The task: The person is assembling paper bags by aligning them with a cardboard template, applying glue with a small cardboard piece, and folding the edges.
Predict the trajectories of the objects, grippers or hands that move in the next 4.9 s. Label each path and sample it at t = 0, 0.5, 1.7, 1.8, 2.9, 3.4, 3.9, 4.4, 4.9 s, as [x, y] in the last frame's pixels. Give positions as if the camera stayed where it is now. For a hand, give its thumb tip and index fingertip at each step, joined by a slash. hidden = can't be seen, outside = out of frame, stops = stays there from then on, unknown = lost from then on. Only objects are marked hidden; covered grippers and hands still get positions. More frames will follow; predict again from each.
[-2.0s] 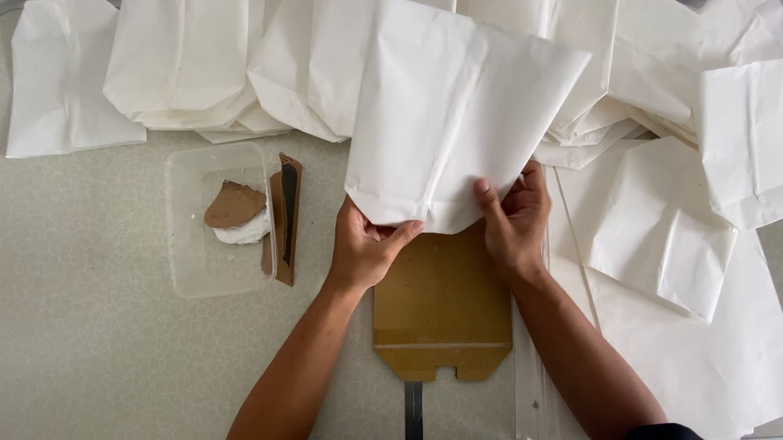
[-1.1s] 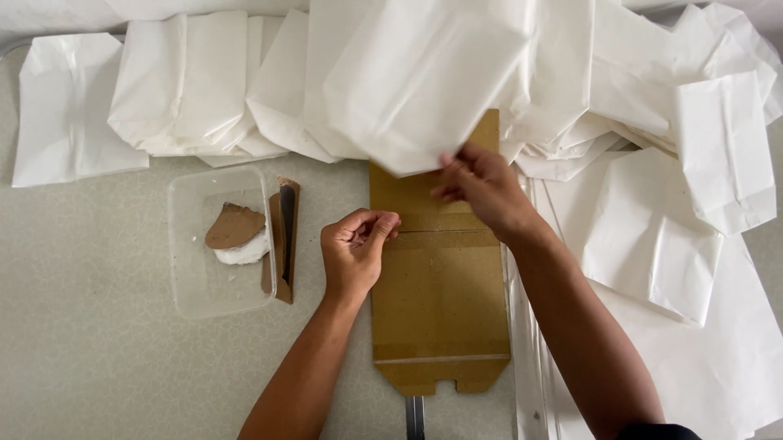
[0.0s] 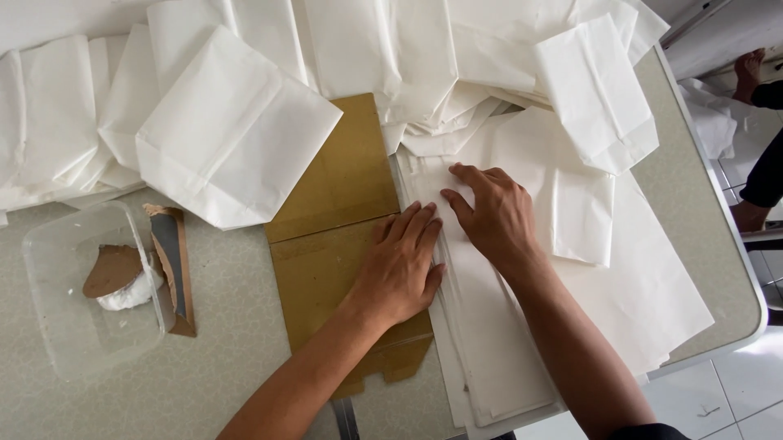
white paper sheet: [532, 281] [531, 282] [421, 308] [405, 303] [383, 331] [366, 336] [368, 341] [369, 339] [365, 369]
hinged cardboard template: [339, 242] [339, 242] [339, 242] [339, 242] [339, 242] [339, 242] [336, 220] [371, 175] [354, 230]
left hand: [442, 265]/[438, 223] [440, 260]/[438, 222] [314, 235]/[310, 221] [289, 235]/[288, 226] [285, 369]/[284, 369] [358, 370]/[342, 305] [361, 378]/[338, 311] [352, 363]/[325, 306] [355, 325]/[339, 279]
right hand: [452, 192]/[454, 172] [464, 181]/[454, 163] [421, 207]/[442, 194] [441, 202]/[460, 189] [353, 241]/[358, 231] [367, 181]/[394, 144] [386, 168]/[391, 155] [444, 112]/[461, 101] [337, 178]/[369, 143]

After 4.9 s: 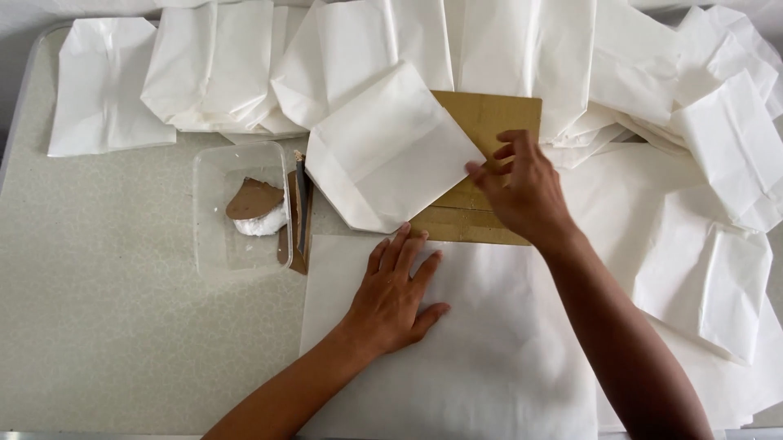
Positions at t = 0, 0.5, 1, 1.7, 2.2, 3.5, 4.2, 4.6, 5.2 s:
folded white paper bag: [391, 147] [362, 119] [339, 60] stops
white paper sheet: [450, 345] [446, 332] [440, 330] [446, 334] [457, 332] [439, 297] [444, 298] [444, 292] [443, 290]
hinged cardboard template: [475, 214] [466, 201] [466, 201] [464, 201] [588, 124] [443, 227] [442, 230] [436, 224] [439, 222]
left hand: [446, 303]/[437, 258] [448, 302]/[437, 252] [446, 298]/[436, 249] [441, 299]/[441, 264] [442, 317]/[447, 274] [392, 239]/[377, 203] [440, 281]/[433, 237] [418, 261]/[406, 212] [414, 260]/[376, 204]
right hand: [467, 165]/[501, 140] [444, 128]/[453, 129] [482, 81]/[508, 62] [525, 124]/[517, 113] [754, 71]/[741, 58] [508, 142]/[508, 138] [508, 223]/[510, 193] [511, 223]/[510, 203] [513, 219]/[514, 203]

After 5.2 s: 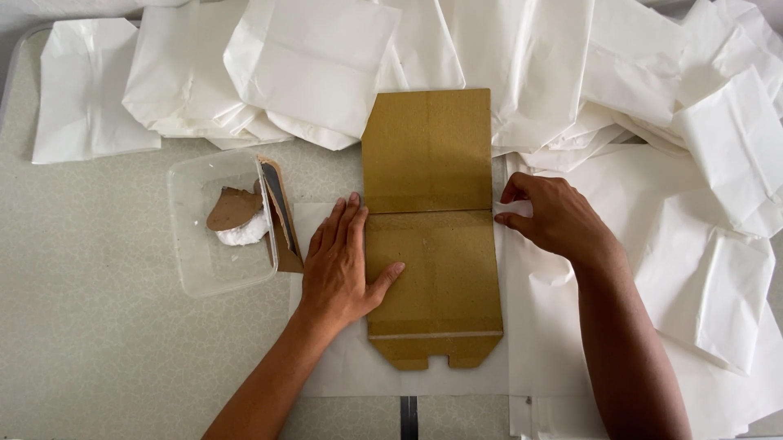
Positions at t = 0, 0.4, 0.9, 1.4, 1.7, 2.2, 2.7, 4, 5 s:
hinged cardboard template: [431, 226] [434, 223] [432, 225] [426, 218] [425, 216] [427, 216] [426, 216] [423, 198] [426, 198]
left hand: [404, 267]/[365, 209] [407, 263]/[365, 215] [406, 282]/[373, 212] [398, 274]/[367, 213] [420, 297]/[398, 218] [419, 306]/[418, 236] [420, 299]/[418, 235] [415, 297]/[424, 249] [414, 296]/[425, 251]
right hand: [506, 224]/[508, 207] [507, 226]/[515, 204] [505, 232]/[514, 205] [516, 231]/[528, 207] [525, 227]/[535, 196] [535, 215]/[550, 183] [539, 223]/[552, 186] [471, 204]/[479, 177] [477, 169]/[495, 124]

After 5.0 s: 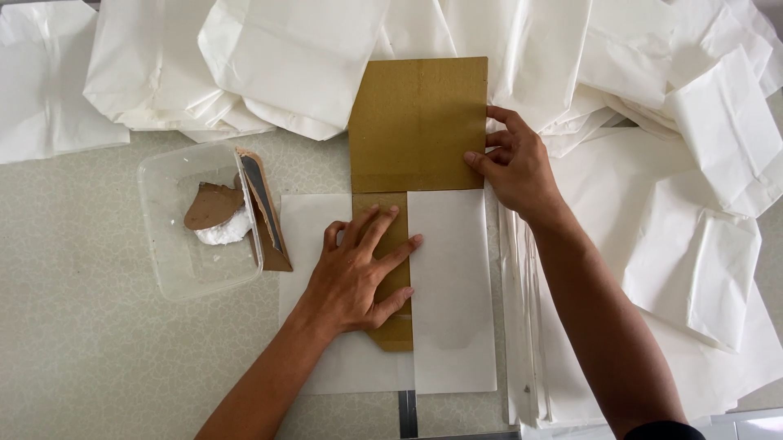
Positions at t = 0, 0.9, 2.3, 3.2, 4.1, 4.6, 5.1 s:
white paper sheet: [420, 293] [425, 293] [440, 292] [438, 292] [411, 282] [419, 284] [410, 289]
hinged cardboard template: [417, 188] [432, 202] [417, 191] stops
small cardboard glue spreader: [213, 205] [213, 205] [213, 205] [213, 205] [202, 191] [195, 181] [203, 193]
left hand: [409, 290]/[418, 243] [413, 299]/[422, 242] [413, 300]/[418, 244] [444, 308]/[435, 280] [414, 285]/[404, 282] [431, 296]/[417, 296] [431, 299]/[411, 291]
right hand: [468, 157]/[486, 110] [482, 155]/[503, 111] [453, 268]/[434, 237] [436, 242]/[448, 233] [206, 208]/[194, 198] [206, 162]/[187, 147] [230, 182]/[210, 165]

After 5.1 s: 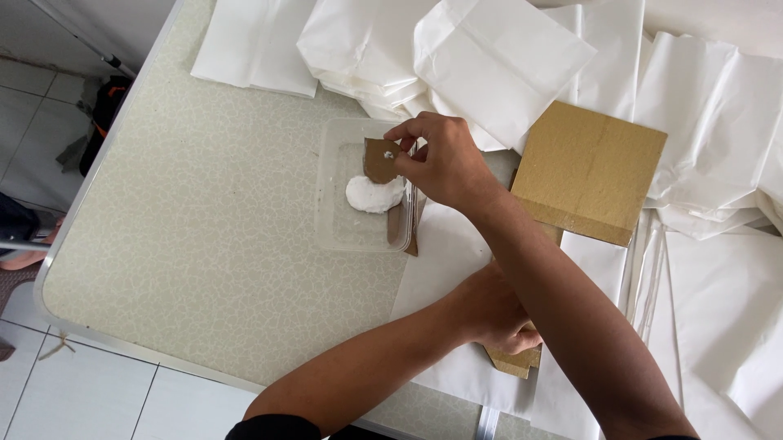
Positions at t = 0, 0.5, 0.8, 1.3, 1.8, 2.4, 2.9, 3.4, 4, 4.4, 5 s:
white paper sheet: [520, 312] [521, 309] [521, 307] [539, 320] stops
small cardboard glue spreader: [382, 160] [379, 156] [441, 128] [598, 230] [597, 256] [589, 265] [585, 255] [610, 267] [580, 253] [589, 275] [598, 267]
left hand: [548, 328]/[524, 314] [545, 325]/[517, 317] [540, 329]/[546, 305] [548, 323]/[543, 310] [551, 325]/[546, 311] [547, 322]/[541, 310] stops
right hand: [406, 159]/[392, 138] [402, 155]/[391, 137] [464, 141]/[459, 126] [609, 239]/[644, 239] [597, 268]/[592, 241] [573, 291]/[571, 247] [583, 271]/[566, 241] [609, 276]/[596, 242] [585, 268]/[567, 240] [591, 291]/[573, 261] [599, 279]/[583, 249]

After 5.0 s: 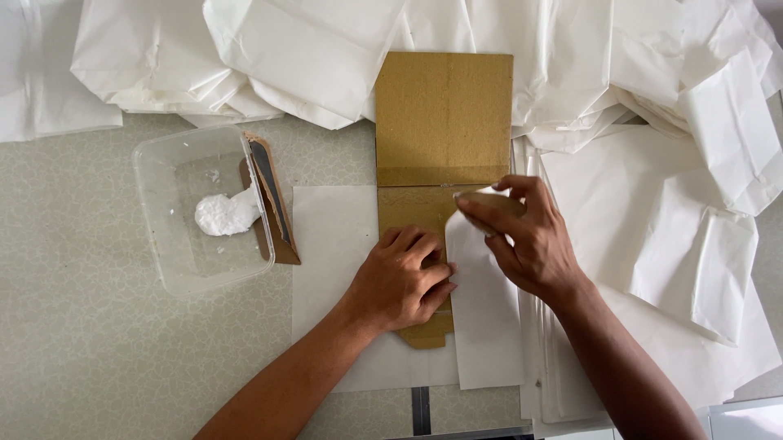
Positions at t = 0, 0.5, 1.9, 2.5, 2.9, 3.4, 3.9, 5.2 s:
small cardboard glue spreader: [482, 214] [465, 201] [488, 210] [466, 217] [469, 221] [485, 202] [467, 231] [480, 217]
left hand: [450, 281]/[438, 279] [448, 279]/[435, 280] [450, 282]/[441, 277] [448, 281]/[440, 278] [448, 280]/[440, 278] [449, 281]/[440, 277] [448, 280]/[440, 280] [478, 324]/[451, 317]
right hand: [486, 226]/[460, 202] [466, 207]/[448, 196] [478, 216]/[470, 209] [467, 211]/[463, 210] [479, 210]/[464, 212] [483, 197]/[471, 190] [472, 218]/[456, 217] [486, 200]/[464, 205]

